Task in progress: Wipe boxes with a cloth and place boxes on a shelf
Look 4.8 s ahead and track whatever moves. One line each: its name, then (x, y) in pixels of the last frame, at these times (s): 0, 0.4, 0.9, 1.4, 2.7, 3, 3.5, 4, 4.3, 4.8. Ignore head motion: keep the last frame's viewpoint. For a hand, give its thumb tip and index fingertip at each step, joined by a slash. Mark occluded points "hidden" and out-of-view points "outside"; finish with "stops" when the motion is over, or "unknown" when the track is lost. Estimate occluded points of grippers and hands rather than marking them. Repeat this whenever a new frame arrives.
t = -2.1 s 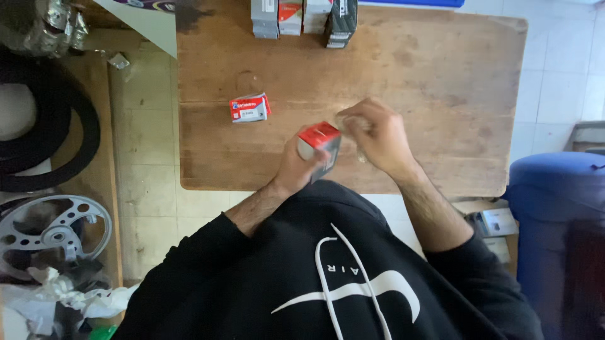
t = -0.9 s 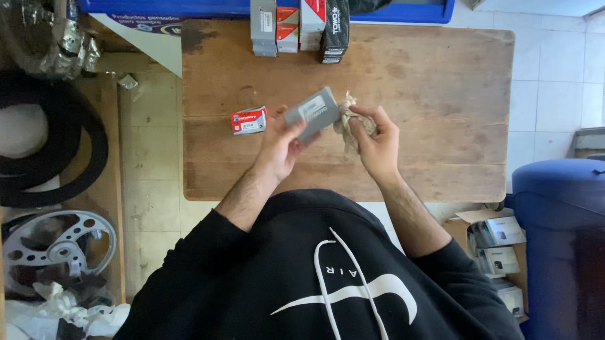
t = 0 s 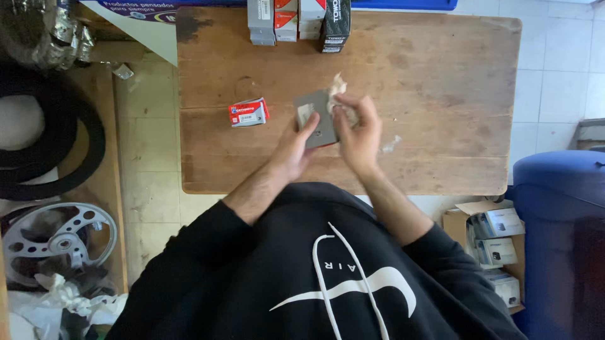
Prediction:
cream cloth rag: (339, 99) (322, 158) (343, 169) (345, 170) (371, 195) (381, 163) (359, 112) (381, 111) (387, 110) (355, 118)
grey box with red face: (317, 119) (294, 135) (272, 156) (266, 150) stops
small red and white box: (249, 112) (249, 112) (249, 112) (255, 112) (258, 123) stops
red and grey carton: (313, 8) hidden hidden hidden outside (320, 42) (332, 109) (335, 112) (339, 132) (323, 143)
left hand: (325, 108)/(310, 105) (298, 130)/(286, 123) (275, 156)/(265, 147) (261, 130)/(258, 100) (312, 15)/outside (305, 66)/(312, 12) (320, 105)/(337, 86) (317, 103)/(340, 94) (320, 105)/(343, 117) (314, 113)/(329, 115)
right hand: (336, 109)/(337, 97) (320, 164)/(318, 157) (339, 160)/(337, 153) (341, 164)/(341, 157) (375, 186)/(373, 183) (377, 166)/(381, 158) (339, 131)/(334, 131) (352, 132)/(350, 123) (372, 133)/(376, 117) (330, 156)/(325, 154)

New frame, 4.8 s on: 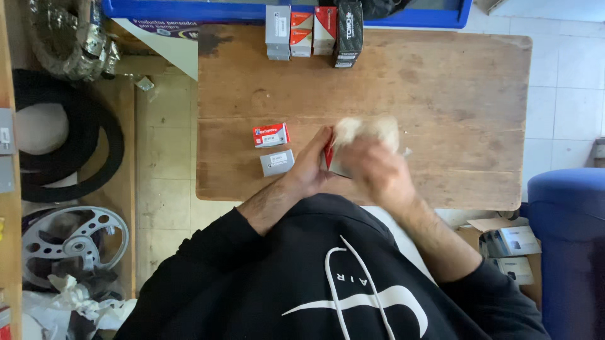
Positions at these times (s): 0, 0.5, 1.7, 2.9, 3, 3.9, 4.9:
cream cloth rag: (367, 132) (382, 142) (345, 170) (372, 185) (383, 187) (396, 199) (386, 121)
red and grey carton: (336, 156) (336, 139) (306, 147) (323, 128) (310, 124) stops
red and grey carton: (324, 25) (324, 25) (324, 25) (324, 25) (324, 25) (338, 22) (348, 159)
left hand: (327, 127)/(341, 129) (328, 129)/(330, 108) (299, 133)/(304, 128) (316, 137)/(332, 121) (311, 144)/(324, 129) (329, 49)/(334, 1) (347, 197)/(355, 140)
right hand: (343, 168)/(338, 166) (357, 167)/(357, 157) (326, 198)/(323, 193) (363, 190)/(362, 184) (374, 191)/(372, 186) (391, 203)/(391, 198) (347, 153)/(345, 155)

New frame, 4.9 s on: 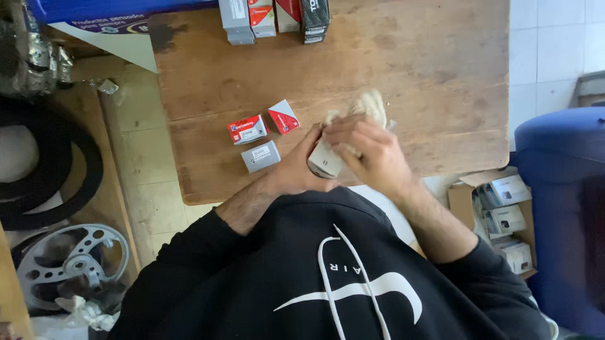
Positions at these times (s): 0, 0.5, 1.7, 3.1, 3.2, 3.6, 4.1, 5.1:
cream cloth rag: (361, 111) (382, 116) (365, 120) (320, 131) (339, 109) (354, 153) (375, 168) (395, 195)
red and grey carton: (327, 156) (317, 138) (330, 145) (295, 120) (316, 149) (307, 136) (314, 154) (304, 140)
left hand: (334, 187)/(335, 126) (335, 167)/(324, 109) (335, 156)/(322, 120) (284, 102)/(296, 110) (297, 106)/(317, 110) (302, 122)/(304, 125) (318, 170)/(312, 143) unknown
right hand: (324, 153)/(323, 153) (353, 154)/(351, 155) (360, 123)/(358, 113) (312, 158)/(303, 159) (316, 150)/(309, 148) (342, 174)/(339, 170) (370, 171)/(367, 164) (394, 192)/(391, 191)

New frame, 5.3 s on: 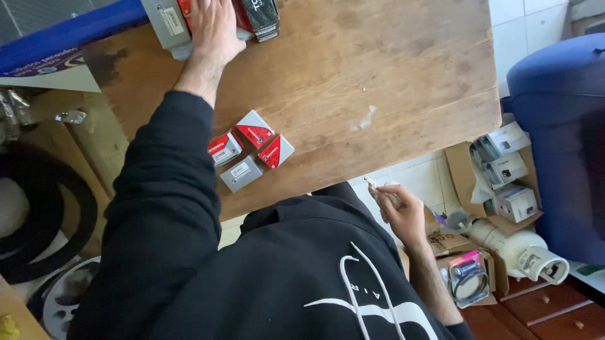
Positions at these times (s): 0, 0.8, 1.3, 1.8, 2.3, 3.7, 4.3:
cream cloth rag: (382, 196) (319, 119) (310, 132) (343, 134) (291, 114) (326, 134) (328, 100)
red and grey carton: (238, 47) (275, 164) (266, 159) (262, 156) (283, 165) (251, 147) (277, 148)
right hand: (380, 195)/(378, 192) (286, 185)/(276, 175) (276, 215)/(278, 185) (309, 185)/(311, 170) (261, 199)/(251, 193) (310, 173)/(308, 168) (312, 159)/(305, 144)

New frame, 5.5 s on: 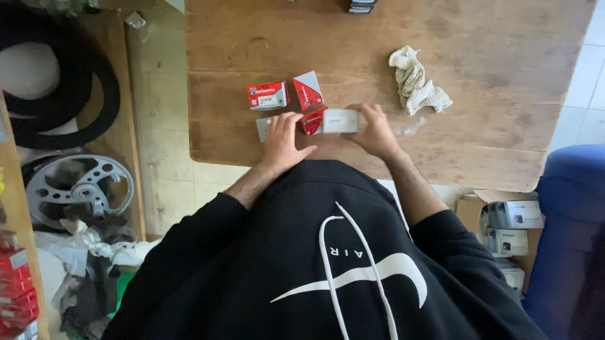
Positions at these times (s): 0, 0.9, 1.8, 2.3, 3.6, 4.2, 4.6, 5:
red and grey carton: (307, 90) (314, 89) (354, 103) (352, 115) (362, 96) (357, 94) (347, 107) (347, 122)
red and grey carton: (313, 121) (339, 140) (339, 140) (339, 140) (341, 139) (341, 134) (341, 129) (342, 136)
red and grey carton: (340, 121) (360, 113) hidden hidden (349, 118) (348, 118) (342, 125) (345, 128)
left hand: (319, 146)/(302, 113) (317, 112)/(313, 93) (348, 142)/(349, 72) (345, 133)/(342, 98) (339, 150)/(325, 110) (346, 90)/(340, 91) (328, 108)/(326, 103) (337, 147)/(340, 96)
right hand: (345, 140)/(346, 109) (366, 126)/(375, 100) (350, 125)/(368, 92) (346, 132)/(363, 100) (360, 118)/(386, 81) (369, 98)/(375, 91) (363, 130)/(367, 109) (356, 131)/(371, 100)

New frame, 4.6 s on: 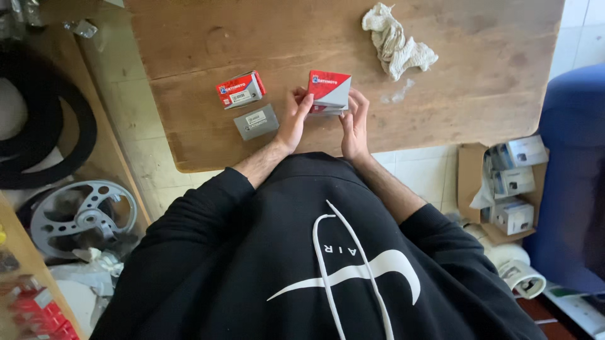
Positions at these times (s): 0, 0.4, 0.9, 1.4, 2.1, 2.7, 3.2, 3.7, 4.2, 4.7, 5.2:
red and grey carton: (329, 89) (332, 105) (346, 91) (324, 139) (206, 224) outside outside outside outside outside hidden
red and grey carton: (327, 113) (330, 121) (335, 130) (321, 187) (232, 255) outside outside outside outside outside hidden
red and grey carton: (328, 108) (332, 110) (337, 114) (319, 161) (220, 235) (32, 335) outside outside outside outside hidden
left hand: (310, 94)/(307, 88) (327, 132)/(319, 78) (331, 135)/(326, 109) (315, 171)/(304, 152) (209, 256)/(204, 238) outside outside outside outside outside outside
right hand: (350, 112)/(351, 88) (344, 115)/(354, 79) (339, 126)/(352, 78) (328, 172)/(325, 116) (243, 248)/(215, 196) (68, 336)/(11, 293) outside outside outside outside (86, 189)/(79, 177)

